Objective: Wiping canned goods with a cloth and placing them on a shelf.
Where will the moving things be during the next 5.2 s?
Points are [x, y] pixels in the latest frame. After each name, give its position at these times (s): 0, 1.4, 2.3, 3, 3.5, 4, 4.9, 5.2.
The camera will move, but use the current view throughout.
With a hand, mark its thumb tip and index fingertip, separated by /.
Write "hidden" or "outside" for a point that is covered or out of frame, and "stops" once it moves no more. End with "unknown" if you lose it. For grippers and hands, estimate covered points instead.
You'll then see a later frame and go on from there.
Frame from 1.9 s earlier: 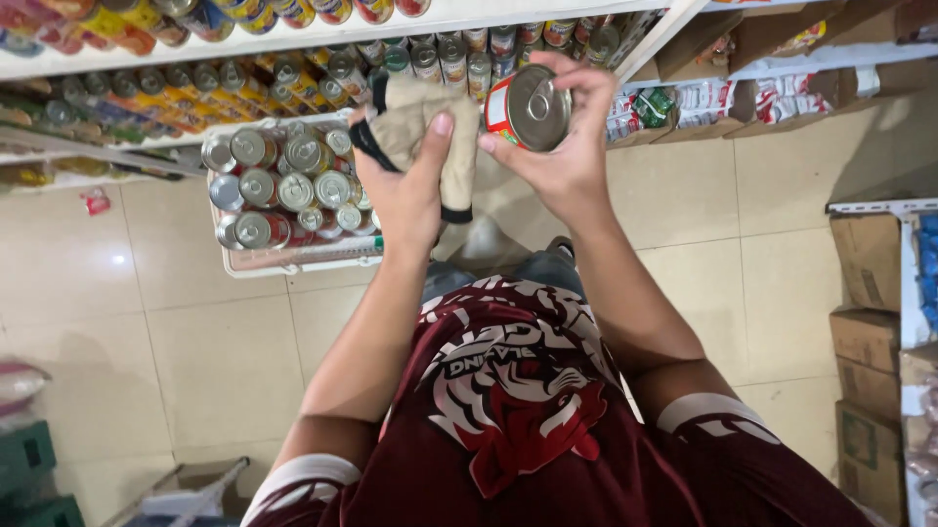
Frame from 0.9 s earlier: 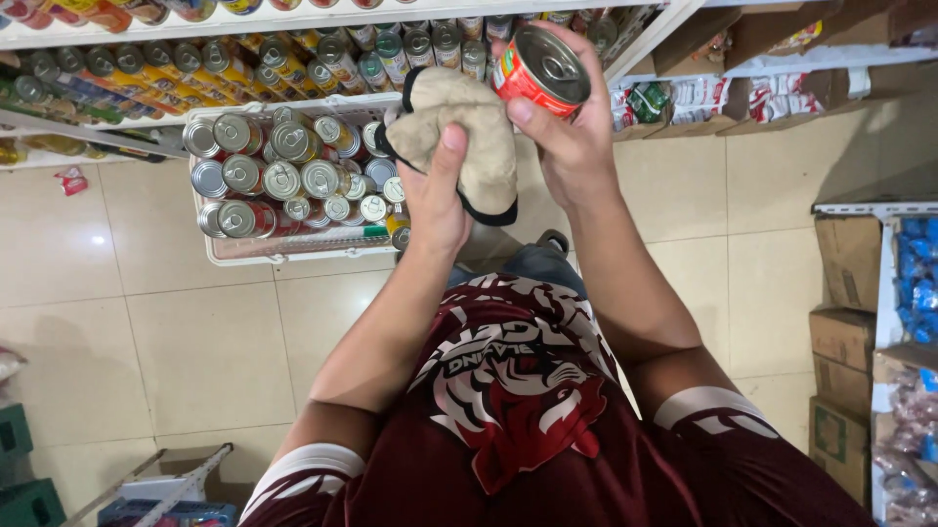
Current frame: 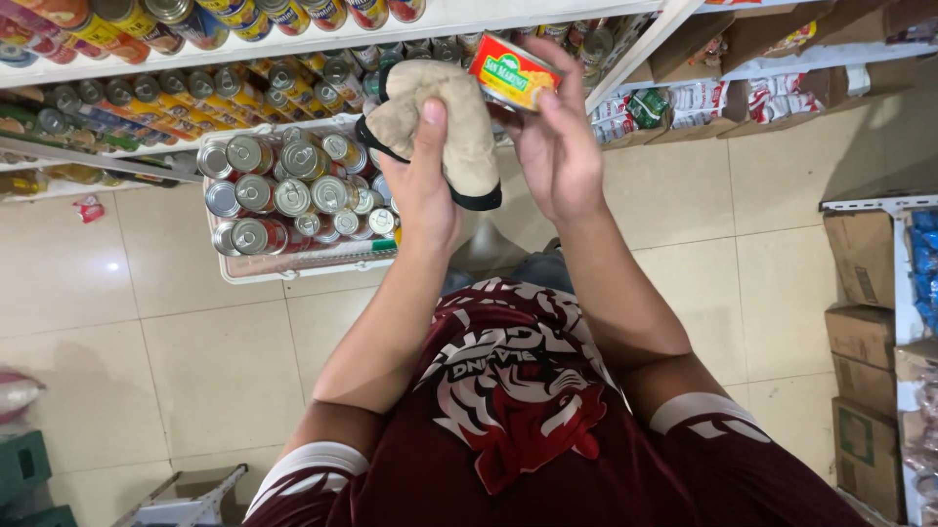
beige cloth with black trim: [437, 129] [517, 104] [518, 125] [491, 147] [387, 209] [354, 232] [335, 155] [384, 35]
short red San Marino can: [514, 73] outside outside outside hidden hidden hidden hidden
short red San Marino can: hidden hidden hidden hidden hidden hidden [364, 86] [479, 32]
left hand: [434, 114]/[428, 90] [520, 91]/[516, 89] [523, 113]/[518, 112] [492, 139]/[484, 133] [382, 195]/[384, 191] [347, 222]/[351, 224] [342, 137]/[328, 141] [405, 32]/[359, 10]
right hand: [547, 103]/[530, 42] outside outside outside [388, 118]/[379, 120] unknown

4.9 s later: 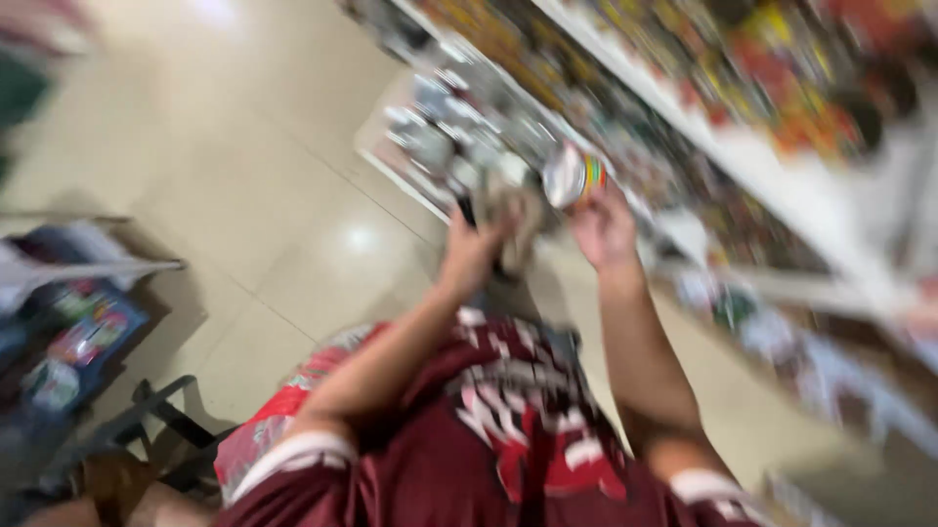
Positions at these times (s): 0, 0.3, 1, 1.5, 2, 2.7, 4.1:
beige cloth with black trim: [501, 217] [661, 227] [772, 298] [773, 281] [796, 369] [775, 401] [721, 358]
short red San Marino can: [573, 177] [724, 270] [786, 324] [746, 316] [758, 290] [813, 360] [819, 354]
left hand: [523, 216]/[505, 196] [681, 244]/[661, 188] [767, 321]/[784, 287] [756, 313]/[774, 270] [807, 386]/[816, 359] [791, 403]/[780, 372] [732, 382]/[719, 318]
right hand: [587, 186]/[580, 157] [763, 289]/[729, 219] [841, 341]/[810, 291] [777, 318]/[753, 271] [826, 335]/[801, 278] [864, 400]/[833, 336] [819, 398]/[864, 316]

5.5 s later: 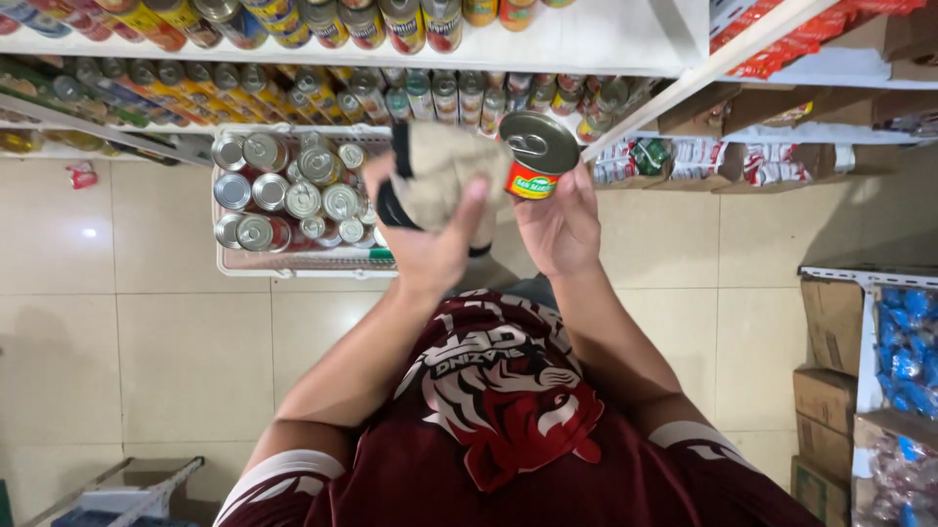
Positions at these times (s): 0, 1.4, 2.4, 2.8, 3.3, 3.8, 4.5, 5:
beige cloth with black trim: [443, 179] [461, 151] [459, 144] [497, 158] [479, 171] [498, 171] [546, 152] [545, 178]
short red San Marino can: [538, 154] [554, 158] [543, 141] [540, 111] [559, 137] [574, 147] [626, 173] [618, 174]
left hand: [496, 182]/[427, 154] [513, 167]/[441, 140] [511, 153]/[431, 125] [535, 172]/[458, 139] [539, 178]/[463, 145] [545, 181]/[479, 148] [587, 169]/[527, 127] [587, 186]/[529, 155]
right hand: [569, 182]/[552, 131] [598, 167]/[565, 107] [601, 128]/[546, 92] [583, 112]/[535, 94] [607, 126]/[562, 90] [635, 133]/[581, 99] [682, 173]/[636, 116] [663, 162]/[628, 136]

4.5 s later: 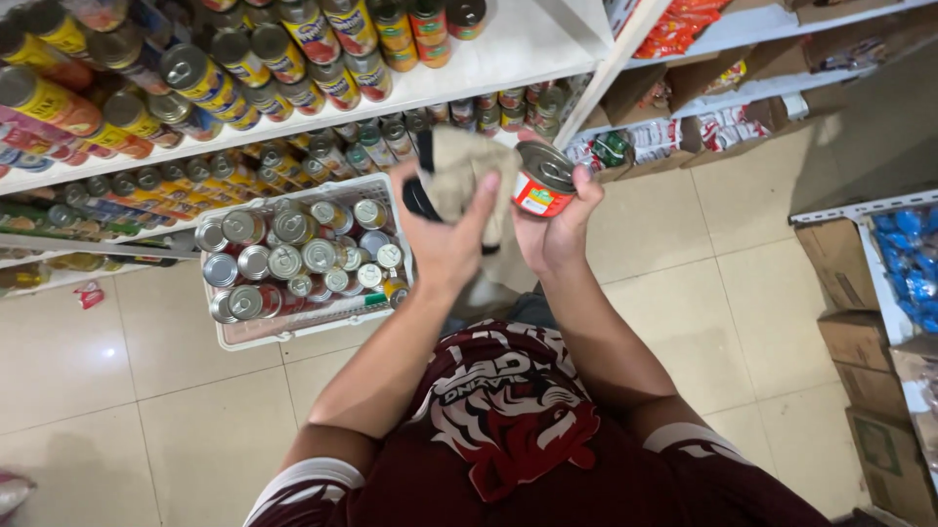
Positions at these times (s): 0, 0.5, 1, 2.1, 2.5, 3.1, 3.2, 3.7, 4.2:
beige cloth with black trim: [462, 179] [469, 202] [461, 245] [422, 212] [442, 208] [400, 181] [406, 185] [445, 208] [413, 193]
short red San Marino can: [544, 180] [541, 183] [494, 188] [494, 184] [495, 169] [482, 206] [486, 197] [497, 175] [490, 195]
left hand: [501, 185]/[440, 162] [507, 199]/[450, 185] [498, 235]/[439, 222] [463, 205]/[402, 196] [477, 202]/[412, 191] [439, 177]/[381, 164] [438, 183]/[380, 168] [470, 210]/[404, 193] [443, 193]/[393, 176]
right hand: [589, 168]/[540, 130] [575, 163]/[540, 149] [518, 175]/[496, 172] [510, 149]/[477, 148] [514, 145]/[501, 144] [499, 159]/[468, 164] [515, 150]/[478, 162] [520, 147]/[482, 137] [500, 157]/[471, 138]

